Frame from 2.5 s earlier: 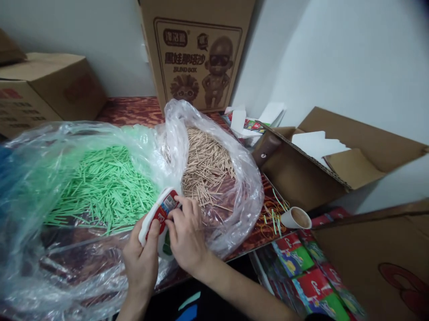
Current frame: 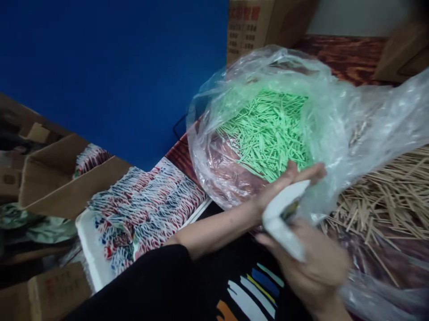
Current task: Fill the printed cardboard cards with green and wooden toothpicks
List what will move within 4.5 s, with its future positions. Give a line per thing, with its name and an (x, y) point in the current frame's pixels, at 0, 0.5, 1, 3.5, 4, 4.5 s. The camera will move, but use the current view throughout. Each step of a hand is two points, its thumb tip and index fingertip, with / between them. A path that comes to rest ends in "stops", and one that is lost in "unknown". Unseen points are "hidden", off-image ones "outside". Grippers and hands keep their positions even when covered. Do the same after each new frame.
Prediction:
stack of printed soda-bottle cards: (285, 218) hidden hidden (352, 222) (275, 216) (345, 207)
left hand: (293, 166)/(327, 170) (316, 171)/(360, 181) (334, 157)/(388, 186) (313, 182)/(356, 204) (298, 179)/(335, 192) (281, 159)/(313, 169)

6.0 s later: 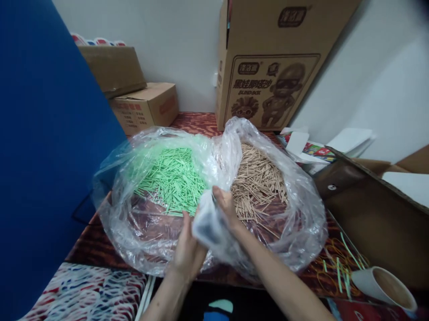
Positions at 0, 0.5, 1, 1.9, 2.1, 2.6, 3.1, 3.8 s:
stack of printed soda-bottle cards: (210, 225) (189, 259) (200, 216) (184, 249) (194, 252) (212, 204) (192, 219) (203, 249)
left hand: (192, 207)/(210, 200) (221, 203)/(228, 207) (168, 203)/(172, 193) (186, 195)/(203, 191) (179, 193)/(194, 185) (193, 229)/(217, 230) (191, 242)/(190, 221) (196, 254)/(195, 238)
right hand: (205, 201)/(202, 216) (196, 204)/(198, 217) (214, 189)/(212, 205) (187, 215)/(187, 233) (202, 202)/(199, 220) (222, 181)/(225, 194) (190, 275)/(199, 251) (210, 238)/(209, 235)

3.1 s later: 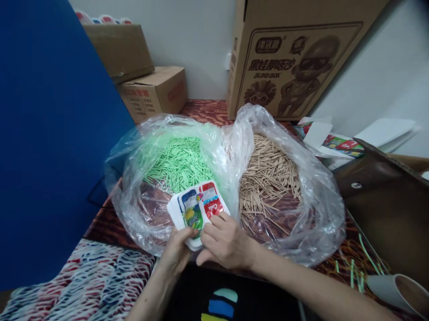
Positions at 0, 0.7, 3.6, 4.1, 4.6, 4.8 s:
stack of printed soda-bottle cards: (199, 210) (209, 239) (207, 238) (207, 238) (207, 238) (206, 233)
left hand: (198, 232)/(197, 212) (202, 244)/(201, 227) unknown
right hand: (196, 265)/(205, 242) (216, 229)/(215, 226) unknown

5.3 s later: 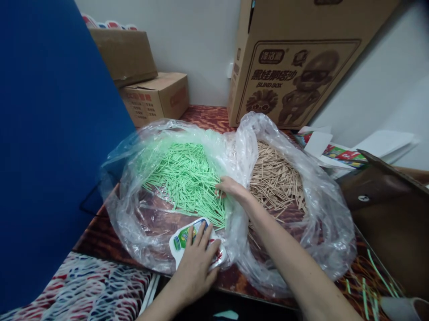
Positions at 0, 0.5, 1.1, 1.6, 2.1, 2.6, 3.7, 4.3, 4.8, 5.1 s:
stack of printed soda-bottle cards: (196, 245) (199, 252) (199, 250) (199, 250) (204, 249) (200, 256) (202, 250) stops
small bunch of green toothpicks: hidden hidden hidden hidden (222, 221) (220, 209) (223, 231) (223, 232) (226, 212) hidden
left hand: (212, 269)/(222, 244) (207, 235)/(209, 222) (206, 189)/(200, 175) (218, 186)/(216, 175) (201, 225)/(203, 215) (218, 206)/(224, 203) (193, 234)/(190, 224) (190, 226)/(181, 233) (186, 226)/(187, 230) (185, 227)/(189, 227)
right hand: (216, 189)/(214, 191) (214, 184)/(215, 184) (217, 179)/(216, 181) (204, 199)/(204, 201) (221, 223)/(219, 227) (214, 217)/(216, 222) (219, 231)/(214, 234) (219, 232)/(214, 233) (224, 213)/(221, 215) (217, 202)/(215, 206)

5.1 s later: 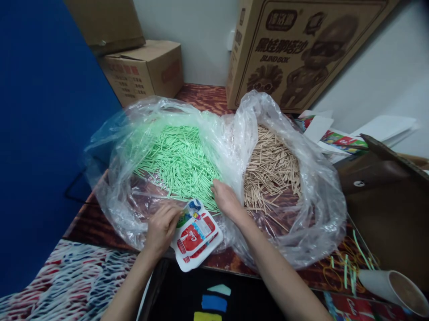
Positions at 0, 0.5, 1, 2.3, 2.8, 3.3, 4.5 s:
single printed soda-bottle card: (194, 229) (194, 230) (195, 230) (218, 233) (222, 249) (238, 232) (227, 227)
small bunch of green toothpicks: hidden hidden hidden (222, 205) (213, 239) (229, 220) (218, 218)
left hand: (181, 214)/(185, 214) (180, 216)/(184, 216) (180, 215)/(183, 217) (206, 214)/(210, 216) (223, 250)/(223, 233) (241, 229)/(239, 223) (232, 220)/(228, 223)
right hand: (213, 189)/(212, 192) (211, 190)/(206, 189) (213, 190)/(208, 190) (234, 207)/(227, 193) (238, 233)/(229, 217) (241, 215)/(251, 231) (268, 192)/(264, 194)

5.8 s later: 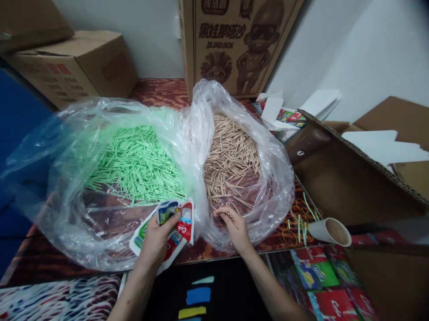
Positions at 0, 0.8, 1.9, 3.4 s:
single printed soda-bottle card: (176, 220) (186, 222) (193, 228) (112, 214)
small bunch of green toothpicks: (168, 215) (177, 217) (182, 220) (97, 215)
small bunch of wooden toothpicks: (227, 215) (227, 215) (208, 204) (125, 207)
left hand: (180, 214)/(177, 210) (188, 216)/(187, 214) (193, 222)/(194, 218) (110, 211)/(113, 211)
right hand: (222, 213)/(216, 215) (221, 213)/(216, 215) (209, 194)/(209, 198) (171, 195)/(167, 200)

